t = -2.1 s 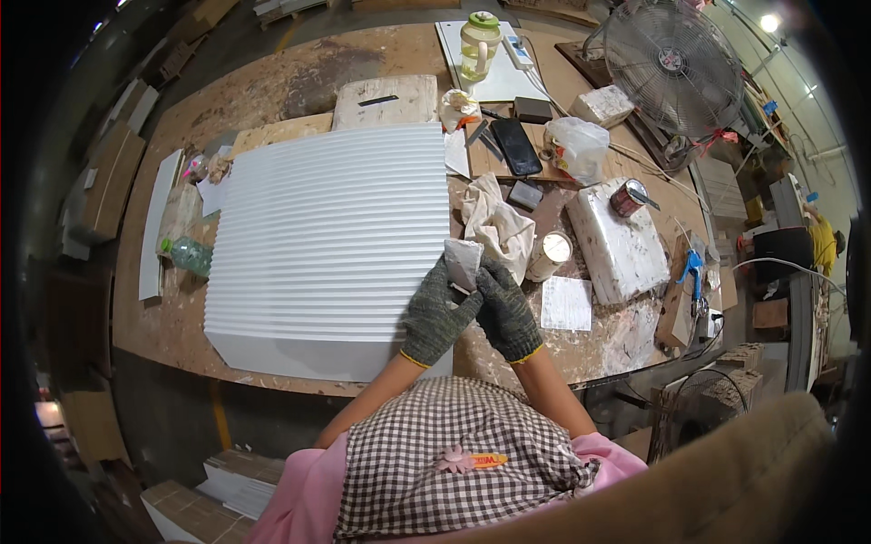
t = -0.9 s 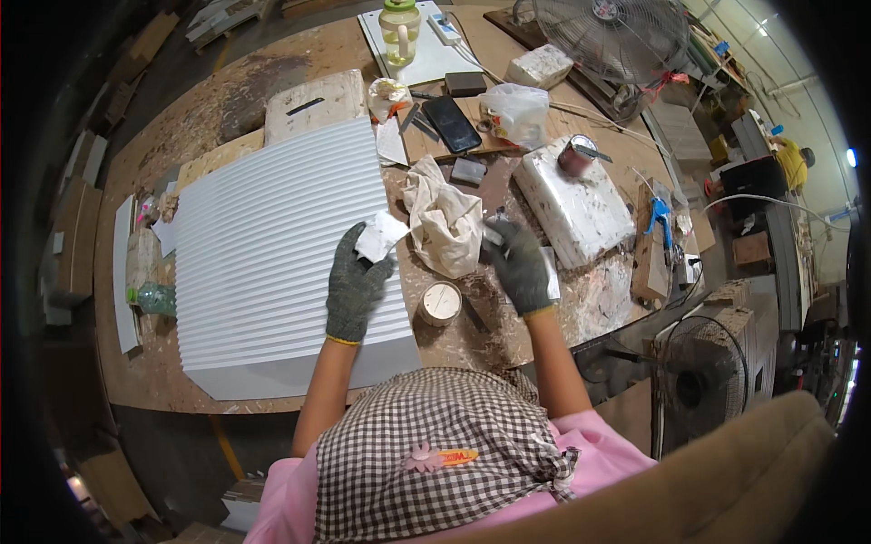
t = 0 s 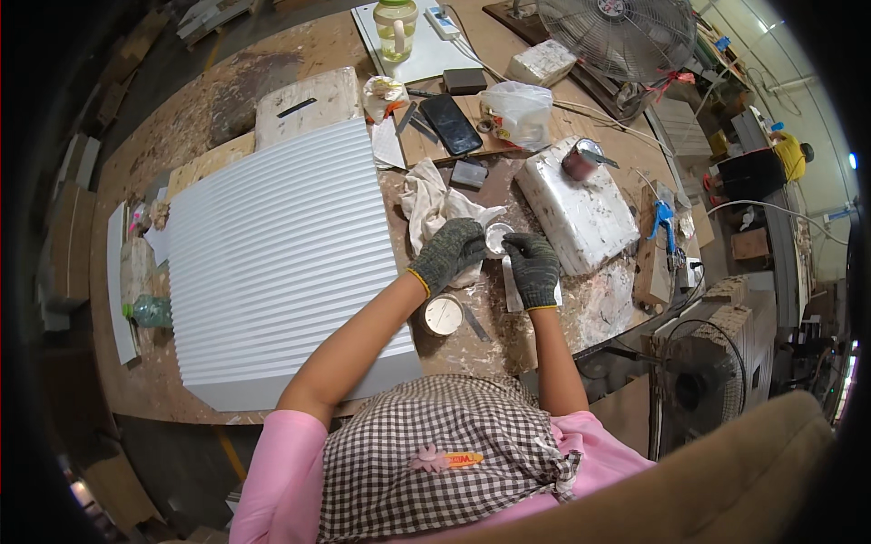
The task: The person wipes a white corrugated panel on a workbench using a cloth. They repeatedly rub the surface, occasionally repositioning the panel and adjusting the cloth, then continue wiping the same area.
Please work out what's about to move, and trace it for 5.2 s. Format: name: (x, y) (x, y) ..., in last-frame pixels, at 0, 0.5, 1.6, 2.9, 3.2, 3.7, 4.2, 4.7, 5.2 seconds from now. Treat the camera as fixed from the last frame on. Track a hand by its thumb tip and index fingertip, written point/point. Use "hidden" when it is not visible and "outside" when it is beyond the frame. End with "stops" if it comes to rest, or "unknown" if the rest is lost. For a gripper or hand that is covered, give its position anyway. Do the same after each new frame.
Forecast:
small white wiping cloth pad: (475, 215) (482, 220) (464, 221) (487, 217) (505, 224) (491, 215) (467, 216) (467, 226) (473, 232)
narrow metal spatula: (504, 242) (523, 251) (508, 239) hidden hidden hidden (519, 227) (497, 239) (517, 221)
left hand: (477, 242)/(481, 235) (481, 238)/(480, 227) (467, 248)/(455, 206) (483, 241)/(486, 223) (503, 237)/(501, 225) (490, 235)/(484, 217) (469, 242)/(458, 202) (465, 252)/(459, 213) (469, 262)/(466, 212)
right hand: (508, 246)/(510, 240) (533, 247)/(532, 242) (531, 255)/(532, 247) (501, 244)/(505, 240) (520, 249)/(527, 249) (529, 243)/(529, 245) (536, 251)/(535, 237) (523, 257)/(525, 251) (538, 237)/(534, 235)

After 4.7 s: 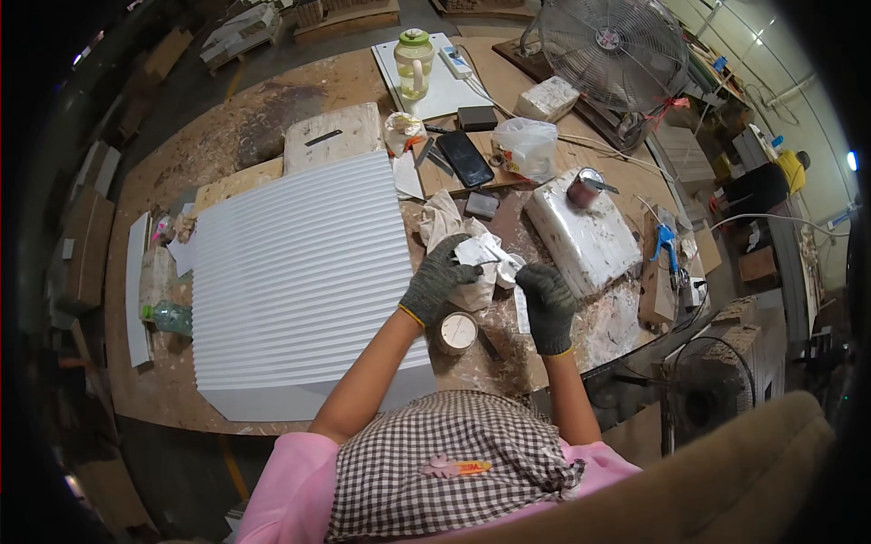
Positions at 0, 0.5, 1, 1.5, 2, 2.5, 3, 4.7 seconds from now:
small white wiping cloth pad: (478, 250) (483, 254) (484, 256) (437, 260) (397, 278) (424, 287) (493, 329) (354, 278)
paper cup: (456, 333) (456, 333) (456, 333) (456, 333) (457, 331) (517, 262) stops
narrow metal spatula: (505, 258) (524, 244) (509, 263) (524, 264) (518, 266) hidden hidden hidden
left hand: (476, 274)/(470, 238) (480, 282)/(476, 237) (480, 283)/(476, 242) (435, 285)/(426, 242) (398, 300)/(381, 265) (425, 312)/(408, 271) (482, 354)/(476, 314) (211, 361)/(196, 345)
right hand: (529, 276)/(531, 270) (543, 259)/(540, 258) (531, 267)/(530, 265) (531, 261)/(534, 254) (461, 353)/(451, 304) (514, 268)/(532, 228) (493, 359)/(484, 330) (350, 285)/(354, 260)

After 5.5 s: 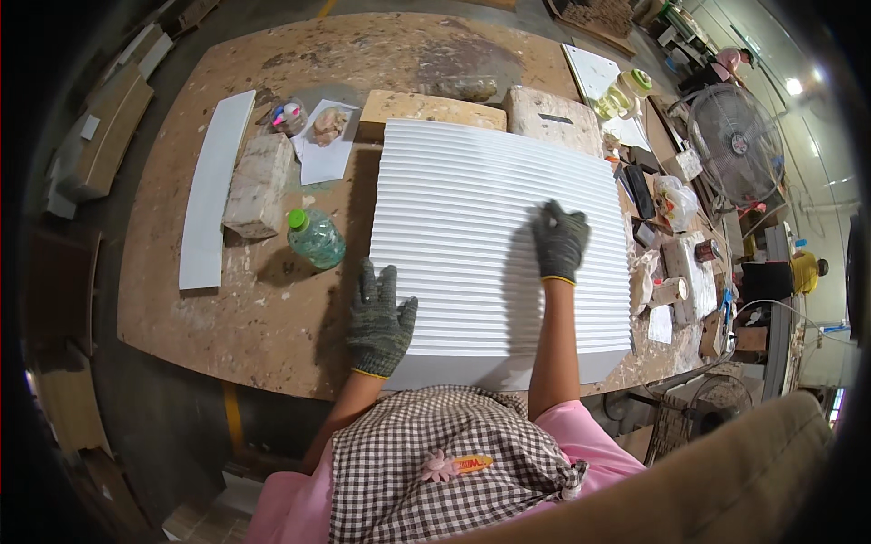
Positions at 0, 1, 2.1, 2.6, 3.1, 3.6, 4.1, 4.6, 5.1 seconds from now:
small white wiping cloth pad: (544, 212) (604, 227) (551, 228) (464, 221) (513, 219) (544, 213) (604, 226) (499, 218) (559, 233)
right hand: (535, 215)/(542, 211) (602, 226)/(604, 228) (549, 227)/(555, 224) (460, 229)/(465, 224) (514, 231)/(518, 224) (542, 215)/(549, 216) (595, 226)/(604, 226) (500, 230)/(508, 221) (569, 240)/(576, 229)

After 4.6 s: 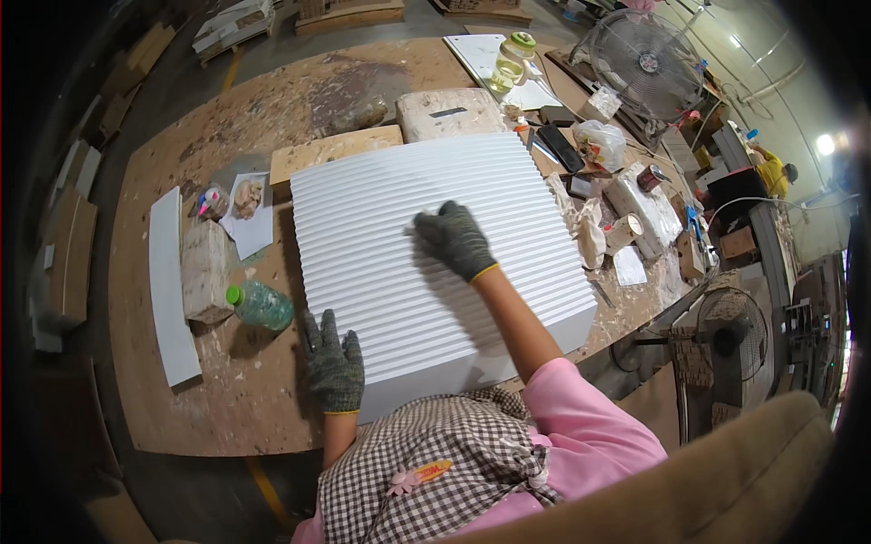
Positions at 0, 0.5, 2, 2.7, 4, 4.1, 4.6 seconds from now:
small white wiping cloth pad: (421, 226) (487, 218) (391, 226) (327, 229) (329, 234) (299, 239) (473, 197)
right hand: (425, 237)/(430, 226) (500, 221)/(503, 208) (407, 232)/(391, 222) (337, 239)/(331, 232) (333, 238)/(340, 236) (311, 247)/(312, 240) (453, 202)/(459, 196)

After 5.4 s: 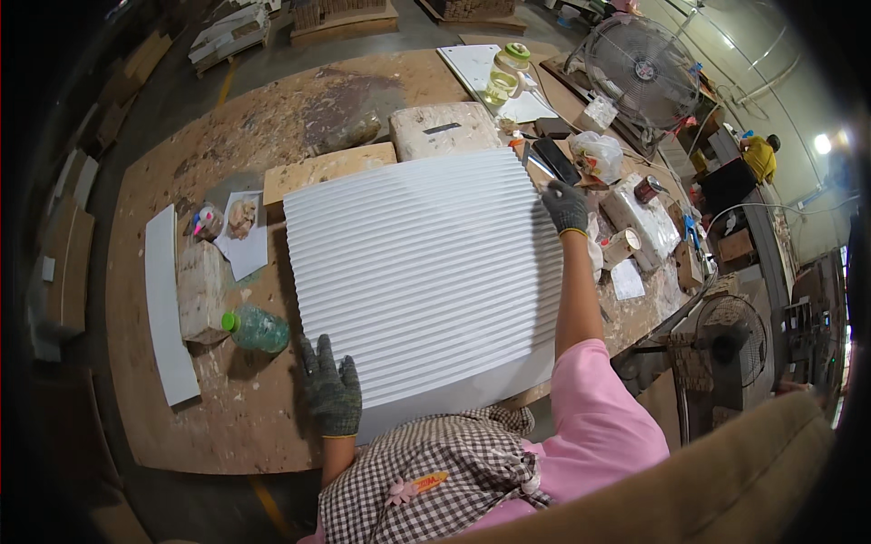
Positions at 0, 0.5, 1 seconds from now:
small white wiping cloth pad: (546, 193) (520, 177) (527, 172)
right hand: (542, 191)/(548, 187) (516, 179)/(525, 175) (520, 170)/(533, 173)

